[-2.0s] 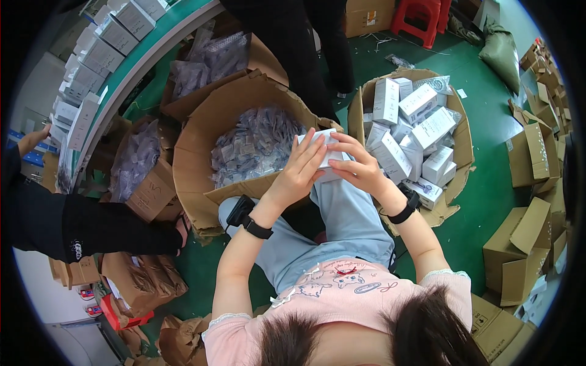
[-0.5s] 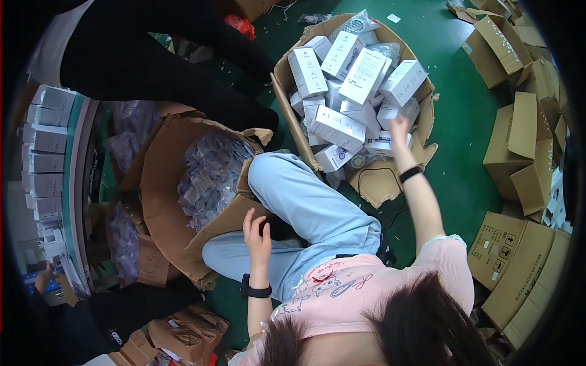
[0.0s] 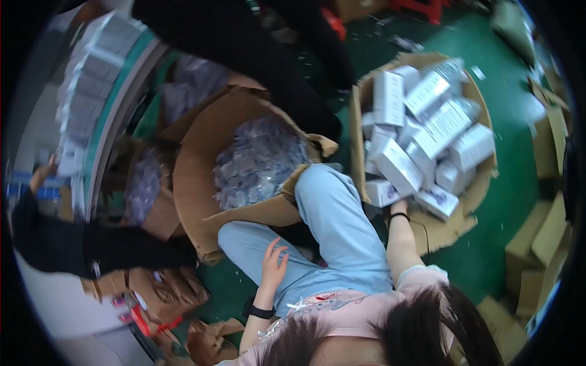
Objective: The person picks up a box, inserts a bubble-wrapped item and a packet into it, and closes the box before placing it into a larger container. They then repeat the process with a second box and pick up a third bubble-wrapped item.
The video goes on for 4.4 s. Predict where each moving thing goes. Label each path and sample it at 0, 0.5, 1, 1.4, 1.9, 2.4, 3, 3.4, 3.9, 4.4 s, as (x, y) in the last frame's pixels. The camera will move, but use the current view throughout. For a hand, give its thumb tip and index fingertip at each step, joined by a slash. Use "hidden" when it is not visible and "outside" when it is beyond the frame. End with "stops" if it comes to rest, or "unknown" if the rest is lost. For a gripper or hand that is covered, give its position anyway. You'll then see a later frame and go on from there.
bubble-wrapped handheld fan: hidden hidden (434, 204) (450, 202) (303, 241) (302, 227) (339, 220) (342, 214) (331, 217) (337, 219)
left hand: (288, 253)/(287, 246) (298, 246)/(298, 239) (300, 235)/(301, 228) (293, 230)/(294, 223) (283, 252)/(298, 213) (314, 239)/(289, 208) (296, 235)/(280, 210) (290, 231)/(283, 218) (319, 240)/(311, 220) (296, 225)/(276, 207)
right hand: (405, 185)/(401, 184) (420, 191)/(415, 189) (450, 204)/(435, 200) (465, 214)/(450, 199) (336, 246)/(318, 237) (302, 249)/(305, 208) (338, 213)/(344, 189) (351, 181)/(350, 172) (339, 188)/(337, 181) (341, 186)/(339, 182)

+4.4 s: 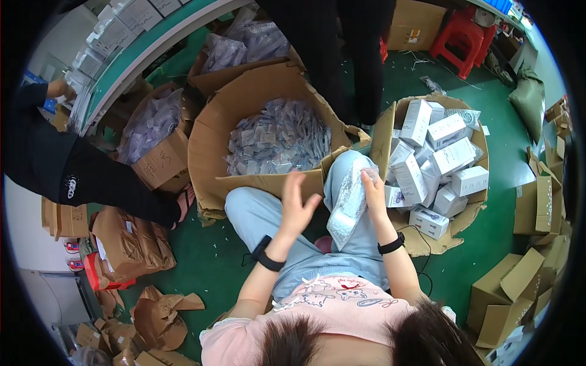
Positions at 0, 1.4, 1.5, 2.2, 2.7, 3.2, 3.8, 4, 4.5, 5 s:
bubble-wrapped handheld fan: (351, 203) (330, 239) (332, 241) (323, 242) (319, 244) (316, 245) (315, 244) (313, 243) (305, 242) (314, 238)
white product box: (396, 197) (396, 197) (396, 197) (399, 198) (423, 153) (248, 177) stops
white product box: (409, 178) (419, 175) (418, 176) (418, 189) (418, 189) (418, 189) (409, 175) (351, 125) (290, 175) (290, 175)
left hand: (317, 198)/(303, 176) (330, 252)/(335, 234) (332, 252)/(336, 236) (324, 253)/(330, 239) (320, 252)/(327, 237) (315, 255)/(323, 245) (316, 252)/(323, 240) (316, 252)/(321, 238) (304, 250)/(310, 239) (315, 246)/(321, 236)
right hand: (363, 174)/(359, 171) (389, 203)/(385, 181) (389, 201)/(387, 179) (398, 210)/(408, 187) (439, 170)/(455, 142) (370, 156)/(372, 136) (410, 188)/(419, 154) (369, 152)/(362, 108) (359, 150)/(356, 129) (451, 141)/(472, 141)

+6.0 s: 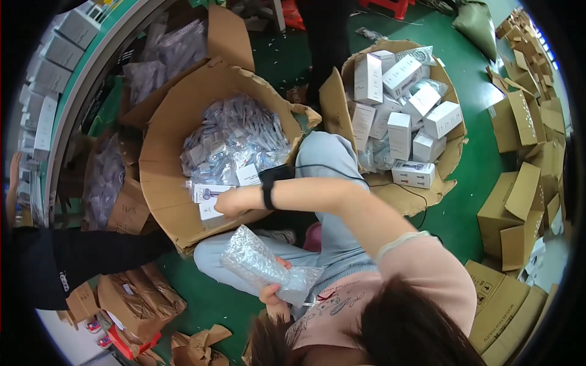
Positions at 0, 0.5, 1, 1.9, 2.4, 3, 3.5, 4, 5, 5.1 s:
bubble-wrapped handheld fan: (266, 265) (307, 235) (307, 237) (275, 239) (335, 192) (324, 173) (326, 181) (326, 170) (318, 185) (322, 188)
white product box: (368, 79) (372, 76) (361, 77) (296, 154) (261, 196) (261, 196) (261, 196) (261, 196) hidden hidden
left hand: (276, 288)/(270, 254) (311, 260)/(314, 233) (317, 259)/(321, 232) (291, 256)/(282, 227) (335, 221)/(315, 193) (305, 226)/(296, 211) (320, 225)/(314, 211) (322, 231)/(316, 217) (217, 212)/(234, 212) (226, 204)/(236, 203)
right hand: (228, 217)/(222, 208) (364, 85)/(380, 73) (379, 101)/(379, 64) (278, 190)/(260, 170) (335, 186)/(341, 138) (330, 149)/(327, 133) (323, 152)/(320, 136) (330, 139)/(319, 135) (320, 151)/(310, 142) (323, 154)/(313, 145)

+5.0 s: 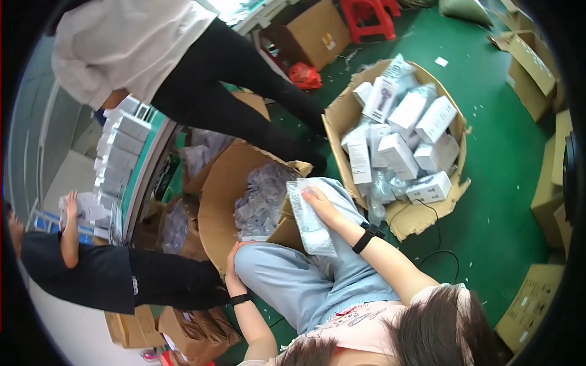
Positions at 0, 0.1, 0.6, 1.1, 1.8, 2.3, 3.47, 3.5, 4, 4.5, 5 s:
bubble-wrapped handheld fan: (310, 220) (311, 221) (319, 201) (312, 214) (320, 217) (318, 218) (315, 213) (312, 211) (287, 201) (274, 212) (285, 208)
bubble-wrapped handheld fan: (380, 192) (380, 192) (380, 192) (384, 191) (386, 178) (366, 130) hidden hidden hidden hidden hidden
left hand: (238, 244)/(253, 246) (244, 239)/(254, 239) (332, 215)/(315, 190) (309, 227)/(324, 213) (316, 229)/(329, 215) (316, 232)/(329, 215) (317, 218)/(314, 198) (315, 217)/(309, 197) (299, 226)/(275, 205) (282, 232)/(266, 208) (296, 235)/(279, 222)
right hand: (303, 193)/(299, 187) (303, 195)/(300, 189) (330, 193)/(320, 183) (376, 198)/(385, 186) (389, 187)/(400, 176) (373, 139)/(382, 135) (346, 138)/(350, 120) (338, 148)/(340, 132) (279, 212)/(285, 177) (272, 203)/(271, 189) (280, 211)/(285, 191)

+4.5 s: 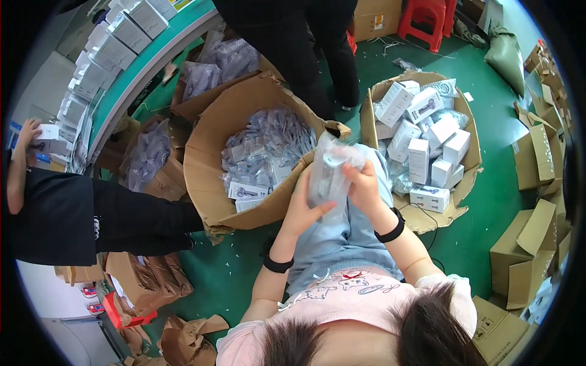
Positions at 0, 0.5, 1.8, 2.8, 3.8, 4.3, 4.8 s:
bubble-wrapped handheld fan: (331, 176) (324, 171) (345, 168) (370, 224) (354, 188) (335, 211) (333, 223)
white product box with flip lid: hidden (111, 77) (106, 80) (345, 223) (338, 211) (339, 214) (333, 222)
left hand: (332, 200)/(315, 166) (326, 202)/(308, 182) (108, 77)/(104, 79) (348, 216)/(336, 174) (344, 234)/(317, 207) (342, 244)/(322, 211) (331, 251)/(320, 218)
right hand: (341, 167)/(336, 149) (324, 174)/(329, 151) (345, 166)/(340, 152) (381, 207)/(351, 193) (374, 204)/(366, 166) (342, 223)/(332, 200) (304, 123)/(302, 124)

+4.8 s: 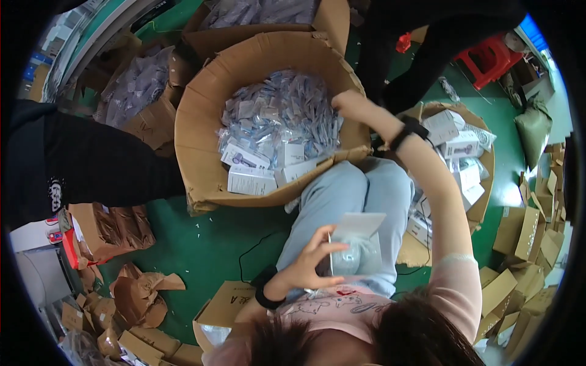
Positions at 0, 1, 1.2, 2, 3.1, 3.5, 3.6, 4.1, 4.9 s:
bubble-wrapped handheld fan: (355, 254) (365, 209) (372, 222) hidden (375, 217) hidden hidden hidden hidden
white product box with flip lid: (355, 253) (368, 204) (371, 215) (374, 213) (373, 222) (371, 216) (371, 217) (367, 225) (368, 232)
small clear accessory packet: hidden (428, 153) (389, 223) (368, 207) hidden hidden hidden hidden hidden
left hand: (341, 280)/(345, 247) (355, 223)/(348, 203) (357, 216)/(350, 204) (356, 200)/(360, 195) (365, 232)/(363, 198) (362, 236)/(371, 210) (360, 235)/(370, 211) (361, 227)/(362, 191) (356, 259)/(361, 234)
right hand: (345, 110)/(341, 108) (440, 156)/(432, 134) (423, 232)/(420, 217) (379, 240)/(376, 234) (398, 237)/(399, 213) (373, 237)/(375, 212) (372, 237)/(373, 212) (367, 247)/(374, 214) (352, 244)/(378, 206)

